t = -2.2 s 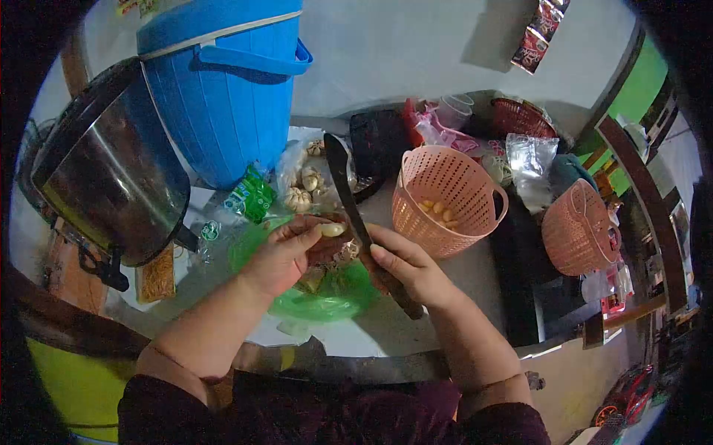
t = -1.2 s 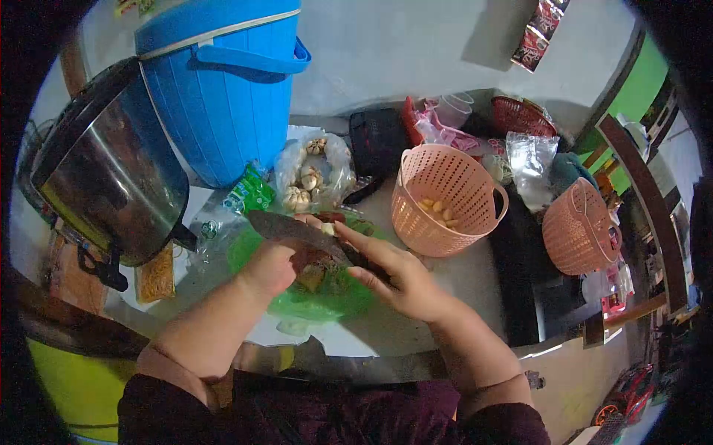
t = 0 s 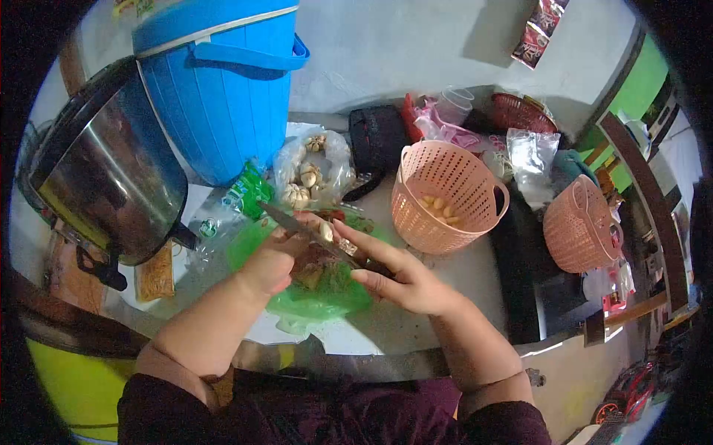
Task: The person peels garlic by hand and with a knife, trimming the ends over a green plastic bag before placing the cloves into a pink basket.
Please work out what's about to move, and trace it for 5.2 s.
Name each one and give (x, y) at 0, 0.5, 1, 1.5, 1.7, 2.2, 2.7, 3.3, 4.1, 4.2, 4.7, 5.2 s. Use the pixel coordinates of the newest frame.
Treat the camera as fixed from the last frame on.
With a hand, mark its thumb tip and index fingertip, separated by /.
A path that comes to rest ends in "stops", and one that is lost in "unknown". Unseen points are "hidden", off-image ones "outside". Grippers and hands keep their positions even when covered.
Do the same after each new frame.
large dark knife: (333, 248) (322, 254) (335, 247) (336, 238) (354, 227) (345, 225) (356, 226) (351, 232) (356, 229) (356, 229) (340, 236) (326, 260)
pale garlic clove: (325, 230) (320, 232) (323, 226) (328, 238) (327, 238) (330, 231) (329, 221) (329, 222) (331, 225) (331, 222) (331, 214) (324, 216)
left hand: (312, 228)/(325, 228) (308, 231)/(320, 226) (310, 227)/(321, 226) (312, 237)/(323, 233) (313, 229)/(324, 226) (314, 224)/(327, 226) (313, 223)/(320, 221) (315, 222)/(324, 221) (317, 227)/(325, 221) (318, 227)/(325, 221) (319, 224)/(329, 209) (316, 218)/(328, 198)
right hand: (354, 276)/(341, 219) (348, 282)/(334, 229) (356, 273)/(342, 221) (355, 270)/(343, 224) (364, 259)/(349, 222) (359, 265)/(351, 224) (366, 250)/(350, 230) (365, 255)/(349, 222) (370, 250)/(353, 229) (370, 248)/(354, 226) (355, 264)/(346, 223) (346, 282)/(337, 227)

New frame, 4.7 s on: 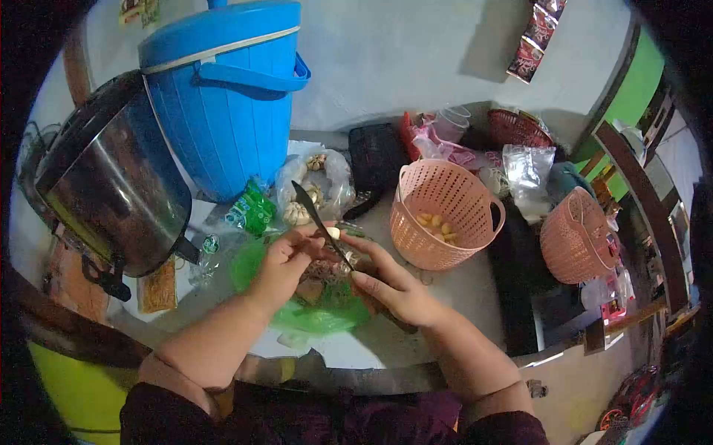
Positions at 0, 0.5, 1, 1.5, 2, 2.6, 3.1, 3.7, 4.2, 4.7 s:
large dark knife: (340, 254) (327, 277) (335, 256) (334, 255) (336, 259) (343, 257) stops
left hand: (320, 242)/(329, 227) (317, 237)/(329, 217) (323, 256)/(331, 230) (315, 257)/(310, 212) (311, 258)/(304, 214) (317, 258)/(315, 235) (317, 256)/(317, 230) (315, 259)/(314, 239) stops
right hand: (355, 281)/(346, 242) (346, 299)/(338, 245) (351, 288)/(341, 245) (350, 288)/(337, 250) (351, 286)/(335, 254) (358, 281)/(338, 252) (363, 279)/(343, 244) (359, 283)/(340, 249) (355, 283)/(338, 249) (359, 277)/(342, 250)

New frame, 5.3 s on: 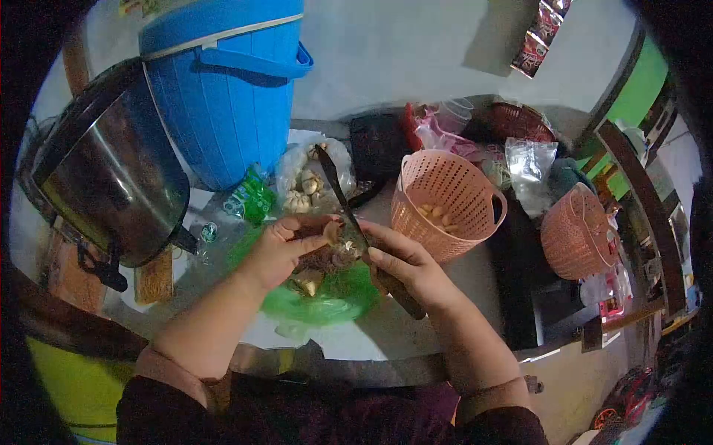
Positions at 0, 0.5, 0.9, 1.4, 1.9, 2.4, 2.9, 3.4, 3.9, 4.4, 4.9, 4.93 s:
large dark knife: (356, 230) (368, 221) (367, 228) (353, 239) (345, 246) (343, 247) (336, 242) (350, 241) (363, 233) (347, 245) stops
left hand: (322, 241)/(330, 219) (324, 248)/(337, 230) (314, 231)/(327, 213) (317, 236)/(324, 216) (319, 239)/(327, 221) (315, 247)/(320, 232) (318, 238)/(326, 225) (321, 240)/(329, 228) (322, 234)/(327, 218) (320, 239)/(326, 221) (317, 246)/(318, 230) (317, 246)/(318, 230)
right hand: (371, 255)/(357, 225) (379, 244)/(367, 216) (378, 243)/(360, 228) (365, 257)/(352, 228) (359, 269)/(342, 236) (360, 270)/(340, 241) (354, 271)/(340, 237) (363, 263)/(345, 235) (373, 248)/(357, 232) (361, 268)/(346, 236) stops

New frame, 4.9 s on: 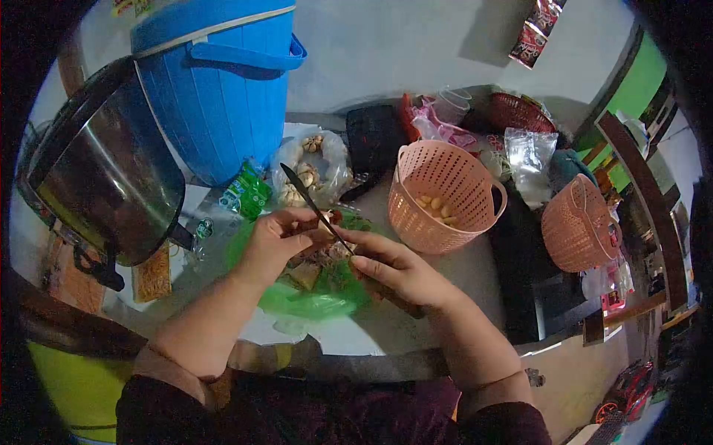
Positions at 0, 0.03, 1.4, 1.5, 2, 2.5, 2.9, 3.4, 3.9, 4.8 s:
large dark knife: (340, 239) (340, 239) (340, 239) (339, 239) (336, 240) (346, 232) (353, 232) (340, 240) (340, 241) (355, 239)
pale garlic clove: (324, 224) (324, 224) (323, 224) (324, 223) (322, 220) (325, 223) (316, 214) (320, 231) (319, 229) (334, 196)
left hand: (313, 239)/(313, 223) (313, 240)/(313, 223) (318, 236)/(317, 220) (317, 234)/(320, 218) (309, 239)/(308, 219) (319, 231)/(321, 219) (311, 221)/(314, 208) (314, 239)/(308, 197) (314, 239)/(316, 214) (326, 206)/(322, 190)
right hand: (355, 265)/(339, 233) (355, 265)/(339, 233) (355, 264)/(338, 229) (354, 262)/(338, 229) (351, 265)/(336, 231) (358, 256)/(344, 226) (364, 246)/(351, 243) (355, 264)/(345, 219) (357, 262)/(346, 219) (363, 238)/(357, 218)

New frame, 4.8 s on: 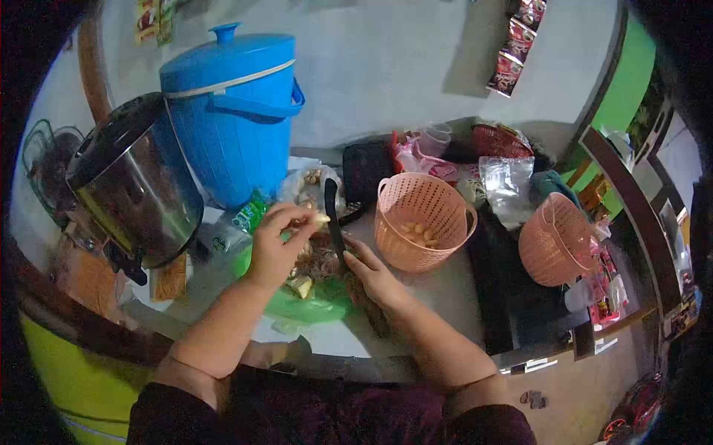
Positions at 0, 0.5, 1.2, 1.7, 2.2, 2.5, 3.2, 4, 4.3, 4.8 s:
large dark knife: (342, 256) (430, 247) (350, 236) (338, 244) (335, 240) stops
partial garlic bulb: hidden hidden (302, 249) (302, 249) (302, 249) (299, 249) (313, 248) (319, 263) stops
left hand: (315, 227)/(312, 215) (387, 226)/(384, 196) (298, 227)/(273, 188) (287, 223)/(290, 199) (299, 251)/(294, 233) (294, 261)/(291, 248) (303, 263)/(311, 240) (323, 280)/(321, 250) (319, 274)/(317, 244) (321, 269)/(324, 242)
right hand: (347, 255)/(344, 240) (435, 255)/(440, 229) (350, 260)/(366, 216) (352, 242)/(349, 232) (346, 251)/(340, 227) (344, 252)/(332, 229) (330, 260)/(331, 235) (329, 262)/(329, 241) (349, 247)/(342, 241) (342, 250)/(335, 252)

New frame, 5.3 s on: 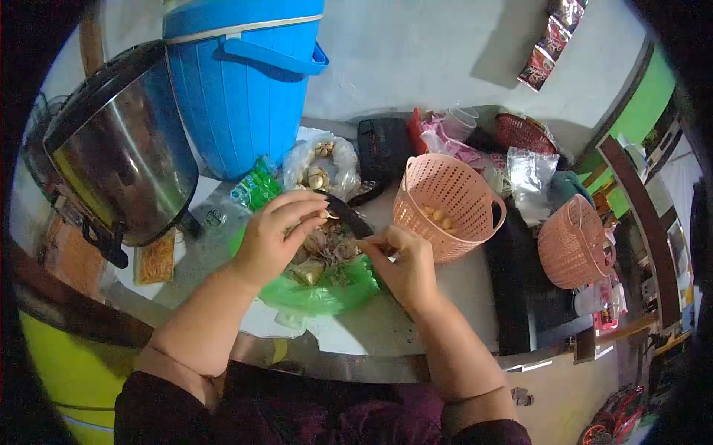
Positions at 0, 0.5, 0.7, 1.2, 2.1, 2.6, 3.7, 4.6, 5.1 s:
large dark knife: (361, 228) (364, 234) (371, 234) (370, 213) (331, 232) (328, 235) (354, 225) (342, 228) (352, 228)
left hand: (318, 222)/(323, 204) (316, 219)/(319, 200) (314, 217)/(319, 197) (323, 230)/(324, 209) (304, 237)/(327, 215) (299, 234)/(325, 213) (314, 233)/(319, 220) (311, 230)/(315, 213) (313, 221)/(320, 204)
right hand: (366, 249)/(369, 242) (378, 267)/(382, 229) (379, 251)/(386, 225) (367, 238)/(378, 195) (345, 268)/(342, 225) (343, 270)/(339, 228) (367, 249)/(349, 222) (353, 256)/(347, 216) (360, 243)/(350, 219)

